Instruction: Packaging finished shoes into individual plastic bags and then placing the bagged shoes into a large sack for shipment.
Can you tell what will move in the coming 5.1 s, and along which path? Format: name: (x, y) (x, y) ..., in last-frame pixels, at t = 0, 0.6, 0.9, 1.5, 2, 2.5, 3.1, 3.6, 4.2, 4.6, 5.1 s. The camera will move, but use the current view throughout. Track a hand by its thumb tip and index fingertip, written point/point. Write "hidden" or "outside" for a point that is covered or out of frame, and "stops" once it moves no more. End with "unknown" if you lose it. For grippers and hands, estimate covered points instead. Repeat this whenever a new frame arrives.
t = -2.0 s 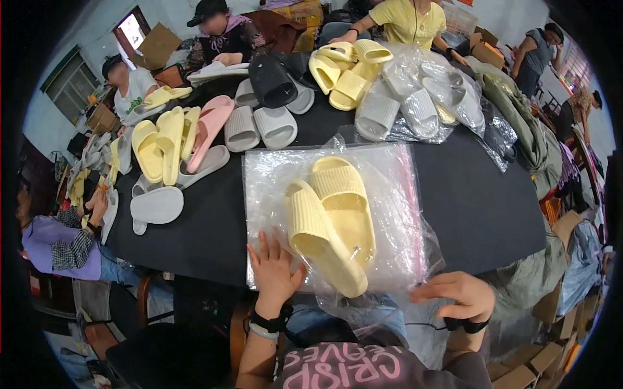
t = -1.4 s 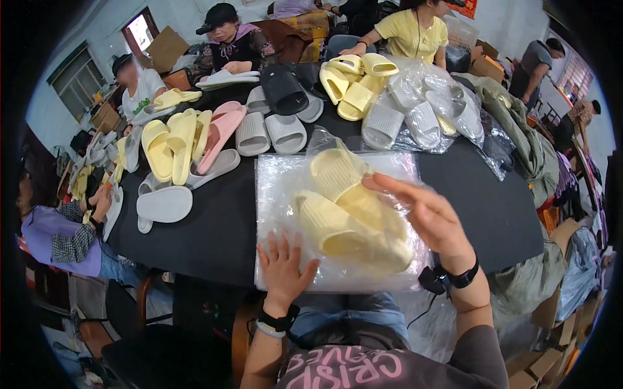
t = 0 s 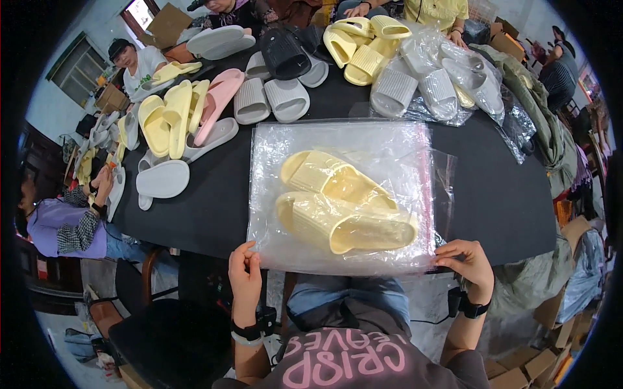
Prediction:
pair of yellow slippers: (343, 204) (343, 204) (343, 204) (342, 212) (375, 204) (387, 210) (375, 195) (487, 209) (326, 234) (382, 212) (381, 213)
clear plastic bag: (350, 208) (354, 205) (353, 208) (354, 208) (352, 206) (350, 206) (344, 200) (343, 198) hidden hidden hidden
left hand: (255, 256)/(250, 243) (285, 234)/(274, 206) (285, 236)/(271, 208) (295, 235)/(282, 208) (295, 236)/(279, 210) (296, 234)/(272, 207) (302, 227)/(279, 200) (310, 234)/(281, 201) (314, 240)/(297, 209) (302, 236)/(278, 202) (259, 126)/(259, 132)
right hand: (439, 264)/(435, 251) (407, 222)/(398, 207) (400, 233)/(388, 215) (357, 244)/(339, 228) (387, 229)/(377, 217) (404, 233)/(395, 227) (386, 215)/(374, 206) (494, 225)/(493, 210) (321, 254)/(322, 242) (379, 222)/(383, 216) (381, 223)/(382, 215)

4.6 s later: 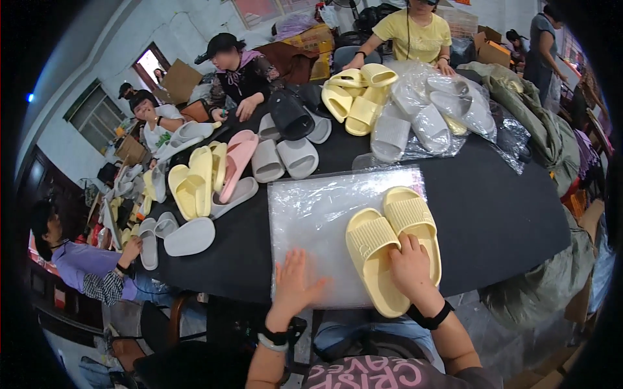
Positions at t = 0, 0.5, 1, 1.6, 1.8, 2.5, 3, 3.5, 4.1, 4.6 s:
pair of yellow slippers: (393, 249) (393, 250) (393, 249) (380, 237) (359, 229) (365, 231) (353, 230) (312, 234) (184, 161) (190, 170)
left hand: (322, 277)/(299, 249) (276, 183)/(277, 189) (277, 184)/(272, 188) (322, 222)/(307, 194) (318, 224)/(308, 195) (369, 261)/(371, 236) (359, 239)/(353, 217) (302, 239)/(300, 229) (187, 162)/(185, 156) (312, 262)/(304, 236)
right hand: (390, 257)/(393, 252) (392, 259)/(393, 251) (390, 258)/(392, 250) (377, 251)/(380, 240) (354, 240)/(358, 234) (400, 240)/(407, 214) (393, 248)/(399, 225) (393, 254)/(394, 233) (392, 256)/(394, 237) (386, 259)/(385, 240)

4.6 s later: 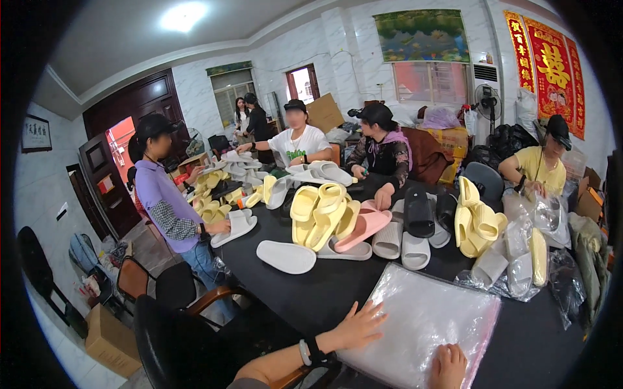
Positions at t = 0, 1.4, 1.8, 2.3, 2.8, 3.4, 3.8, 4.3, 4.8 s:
left hand: (380, 337)/(386, 315) (369, 323)/(359, 298) (386, 350)/(390, 325) (381, 345)/(385, 320) (405, 297)/(408, 274) (408, 303)/(409, 283) (421, 348)/(430, 328) (416, 362)/(426, 340) (414, 365)/(423, 343)
right hand: (436, 362)/(444, 347) (473, 360)/(493, 340) (439, 374)/(459, 352) (445, 370)/(460, 349) (453, 314)/(466, 292) (453, 319)/(464, 299) unknown

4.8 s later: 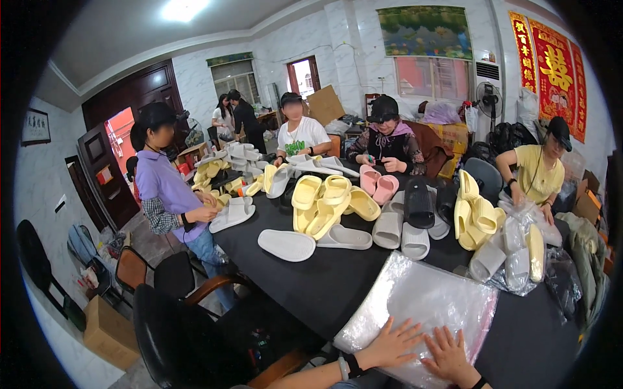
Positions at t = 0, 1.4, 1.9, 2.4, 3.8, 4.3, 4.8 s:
pair of grey slippers: (501, 263) (507, 265) (550, 269) (422, 314) stops
clear plastic bag: (503, 261) (514, 258) (548, 262) (430, 317) (430, 323) stops
left hand: (414, 355)/(422, 333) (408, 357)/(418, 334) (413, 357)/(422, 334) (407, 357)/(419, 344) (348, 325)/(350, 314) (362, 320)/(364, 304) (384, 323)/(384, 305)
right hand: (421, 363)/(428, 337) (516, 270)/(521, 263) (569, 262)/(567, 264) (434, 362)/(449, 324) (479, 371)/(466, 378) (472, 364)/(466, 355) (455, 338)/(458, 329)

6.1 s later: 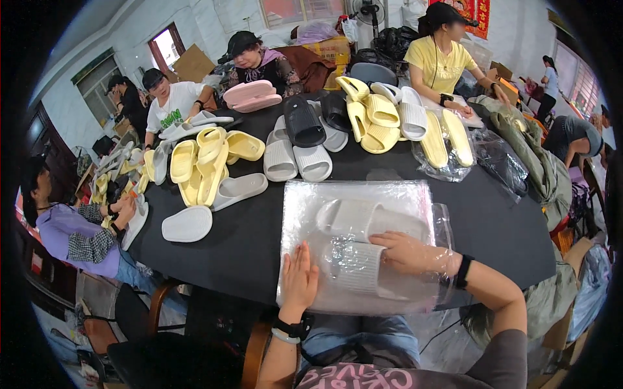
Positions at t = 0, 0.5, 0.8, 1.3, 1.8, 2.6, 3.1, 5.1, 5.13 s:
pair of grey slippers: (372, 248) (453, 252) (498, 242) (459, 247) (435, 225) (387, 247) (388, 248) (270, 177) (267, 170)
left hand: (318, 267)/(304, 244) (327, 268)/(305, 246) (313, 264)/(290, 242) (299, 259)/(283, 240) (297, 266)/(279, 241) (295, 269)/(276, 241) (311, 249)/(305, 225) (270, 180)/(264, 167) (267, 173)/(262, 160)
right hand: (388, 265)/(382, 260) (471, 272)/(461, 261) (515, 260)/(510, 250) (459, 223)/(446, 214) (452, 256)/(451, 231) (381, 260)/(380, 248) (412, 276)/(426, 251) (421, 275)/(423, 258) (422, 276)/(423, 259)

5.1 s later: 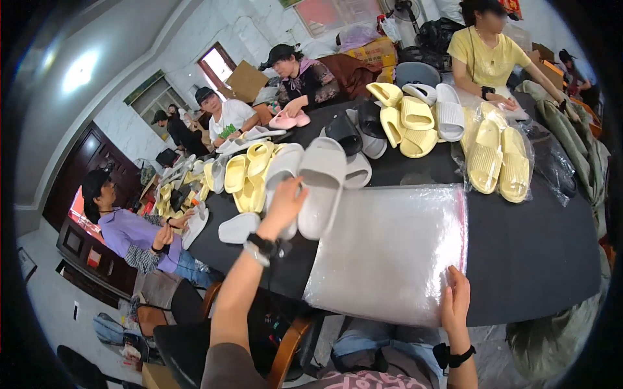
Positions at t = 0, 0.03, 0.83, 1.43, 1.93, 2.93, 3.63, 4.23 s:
pair of grey slippers: (305, 189) (303, 182) (296, 168) stops
bagged pair of yellow slippers: (481, 137) (481, 137) (481, 137) (481, 137) (481, 137) (481, 137) (481, 137) (506, 162)
left hand: (307, 191)/(302, 179) (304, 184)/(300, 173) (321, 241)/(321, 229) (326, 251)/(327, 237) (340, 282)/(335, 254) (359, 288)/(354, 263) stops
right hand: (448, 287)/(453, 269) (448, 288)/(453, 270) (447, 290)/(459, 263) (463, 258)/(470, 243) (420, 290)/(431, 257) (493, 179)/(498, 150) (511, 172)/(521, 175) (525, 179)/(522, 177)

